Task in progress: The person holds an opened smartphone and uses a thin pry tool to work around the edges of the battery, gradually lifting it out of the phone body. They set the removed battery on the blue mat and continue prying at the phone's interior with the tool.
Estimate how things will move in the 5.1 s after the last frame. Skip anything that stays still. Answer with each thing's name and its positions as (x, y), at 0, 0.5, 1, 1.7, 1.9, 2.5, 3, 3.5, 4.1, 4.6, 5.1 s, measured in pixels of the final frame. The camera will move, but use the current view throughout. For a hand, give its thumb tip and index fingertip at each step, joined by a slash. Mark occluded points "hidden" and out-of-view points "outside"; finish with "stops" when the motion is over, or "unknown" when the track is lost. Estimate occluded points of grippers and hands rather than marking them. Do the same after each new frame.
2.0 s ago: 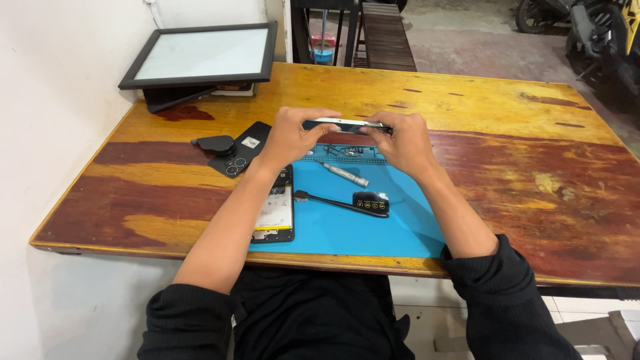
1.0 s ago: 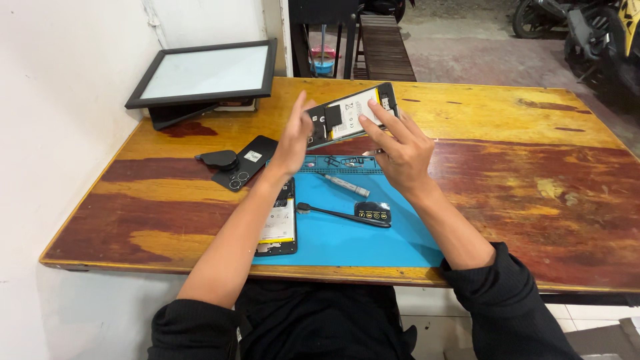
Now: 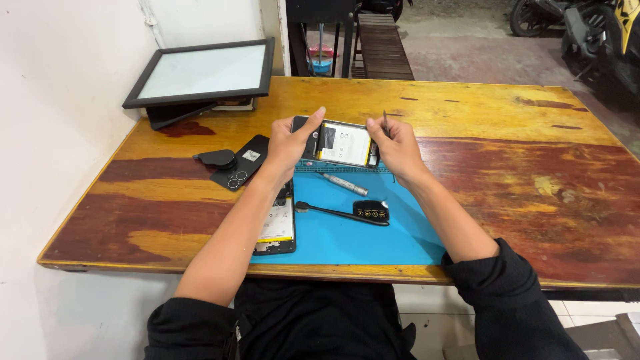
opened smartphone with gray rim: (336, 142) (340, 131) (346, 125) (328, 111) (323, 106) (326, 105) (313, 103) (264, 93) (302, 124) (313, 132) (312, 128)
black cleaning brush: (340, 214) (340, 214) (340, 214) (340, 214) (340, 214) (340, 214) (340, 214) (332, 207) (387, 189) (381, 192) (384, 198)
thin metal pry tool: (387, 130) (390, 168) (387, 167) (383, 173) (381, 174) hidden hidden hidden hidden hidden hidden
left hand: (322, 114)/(323, 132) (294, 101)/(320, 115) (305, 103)/(318, 102) (345, 132)/(352, 131) (339, 127)/(346, 127) (345, 133)/(348, 129) (326, 119)/(332, 117) (279, 95)/(270, 88) (301, 104)/(304, 103) (315, 111)/(318, 111) (296, 98)/(303, 99)
right hand: (368, 121)/(365, 135) (383, 109)/(372, 131) (394, 101)/(376, 120) (374, 117)/(362, 127) (355, 133)/(352, 126) (357, 128)/(349, 125) (346, 142)/(350, 135) (331, 217)/(332, 208) (368, 175)/(375, 172) (355, 175)/(357, 168) (346, 184)/(355, 175)

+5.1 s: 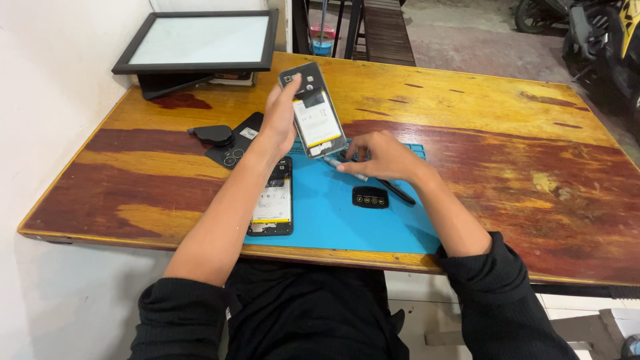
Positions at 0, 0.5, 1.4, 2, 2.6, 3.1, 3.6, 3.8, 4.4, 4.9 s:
opened smartphone with gray rim: (313, 110) (326, 101) (338, 199) (342, 217) stops
small black pack with gold icons: (370, 198) (370, 198) hidden hidden (367, 195) (368, 188) (384, 144) stops
left hand: (297, 78)/(305, 80) (309, 79)/(317, 78) (191, 64)/(229, 71) (224, 67)/(247, 81) (267, 80)/(270, 98) (271, 82)/(272, 97) (289, 94)/(286, 104) (289, 94)/(286, 104) (300, 138)/(275, 138) (278, 190)/(259, 166)
right hand: (343, 170)/(353, 162) (333, 154)/(363, 113) (381, 226)/(369, 183) (369, 196)/(358, 191) (369, 203)/(353, 183) (358, 175)/(359, 172) (387, 143)/(391, 132) (392, 149)/(402, 129) (308, 194)/(309, 180) (313, 190)/(319, 181)

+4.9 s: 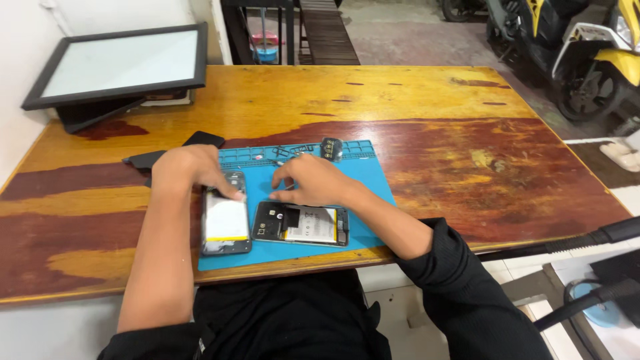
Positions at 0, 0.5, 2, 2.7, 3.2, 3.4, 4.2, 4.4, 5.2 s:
opened smartphone with gray rim: (301, 224) (301, 224) (301, 224) (301, 224) (303, 222) (303, 215) (280, 207) stops
opened black smartphone: (226, 213) (232, 202) (231, 130) stops
black cleaning brush: hidden hidden (339, 186) (292, 205) (285, 204) (284, 200) (301, 144) (290, 166) (285, 190)
silver precision screwdriver: (280, 180) (280, 180) (280, 180) (280, 180) (280, 180) (280, 180) (288, 163) (282, 168) (282, 168)
thin metal pry tool: hidden hidden (326, 172) (304, 187) (305, 202) (307, 199) hidden hidden hidden
left hand: (238, 204)/(214, 184) (250, 182)/(241, 164) (239, 104)/(253, 99) (232, 98)/(248, 102) stops
right hand: (273, 199)/(278, 189) (285, 212)/(296, 189) (323, 184)/(331, 175) (303, 204)/(319, 194) (314, 246)/(312, 208) (317, 238)/(310, 206) (310, 170)/(309, 157) (308, 208)/(307, 179) (288, 198)/(287, 179)

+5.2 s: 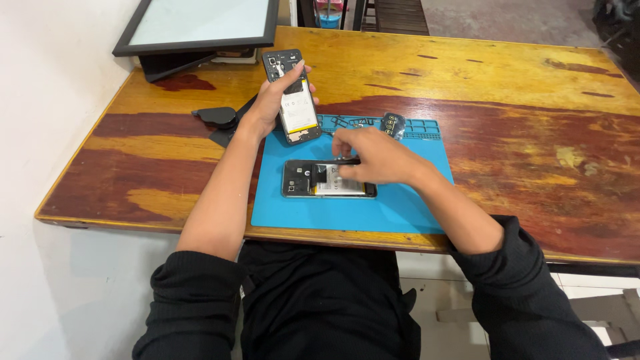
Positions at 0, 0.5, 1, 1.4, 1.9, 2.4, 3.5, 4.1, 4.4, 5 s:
black cleaning brush: (342, 162) (320, 180) (330, 159) (341, 152) (374, 151) (394, 154) (353, 182) (341, 154) (333, 173) (337, 152)
right hand: (338, 172)/(339, 152) (334, 180)/(326, 177) (340, 163)/(342, 160) (353, 156)/(355, 155) (386, 152)/(389, 153) (403, 150)/(419, 152) (368, 182)/(378, 175) (348, 157)/(354, 150) (344, 176)/(348, 168) (342, 158)/(354, 153)

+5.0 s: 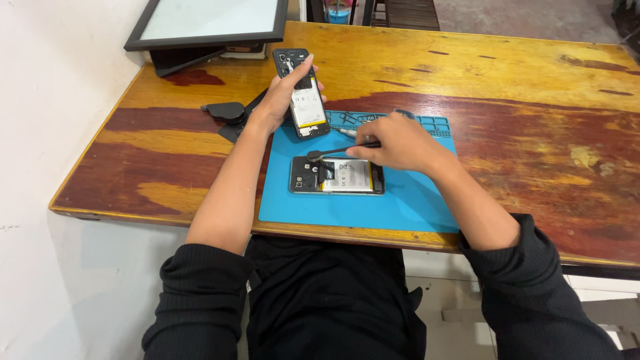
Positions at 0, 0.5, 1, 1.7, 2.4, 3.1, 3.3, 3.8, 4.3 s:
black cleaning brush: (345, 149) (345, 149) (348, 150) (354, 165) (378, 150) (358, 153) (367, 152) (364, 150) (373, 143)
right hand: (349, 155)/(362, 150) (350, 155)/(358, 149) (358, 150)/(365, 149) (368, 168)/(370, 165) (385, 151)/(396, 156) (367, 157)/(372, 156) (374, 155)/(381, 157) (373, 152)/(392, 161) (386, 142)/(408, 148)

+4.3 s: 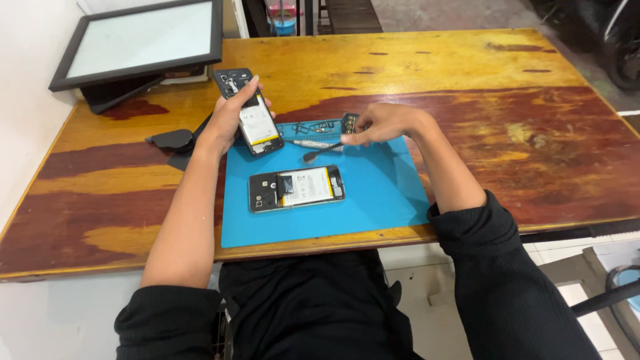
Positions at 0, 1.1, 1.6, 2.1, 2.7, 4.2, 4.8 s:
opened black smartphone: (250, 113) (257, 115) (262, 115) stops
black cleaning brush: (333, 147) (360, 146) (366, 155) (364, 142) (358, 143) (351, 153) (359, 154)
left hand: (255, 80)/(261, 88) (261, 83)/(266, 92) (267, 84)/(273, 102) (265, 79)/(276, 88) (267, 82)/(277, 88) stops
right hand: (345, 144)/(368, 146) (368, 124)/(389, 122) (367, 136)/(381, 132) (370, 123)/(380, 120) (359, 118)/(365, 113) (350, 126)/(362, 127) (358, 133)/(371, 128)

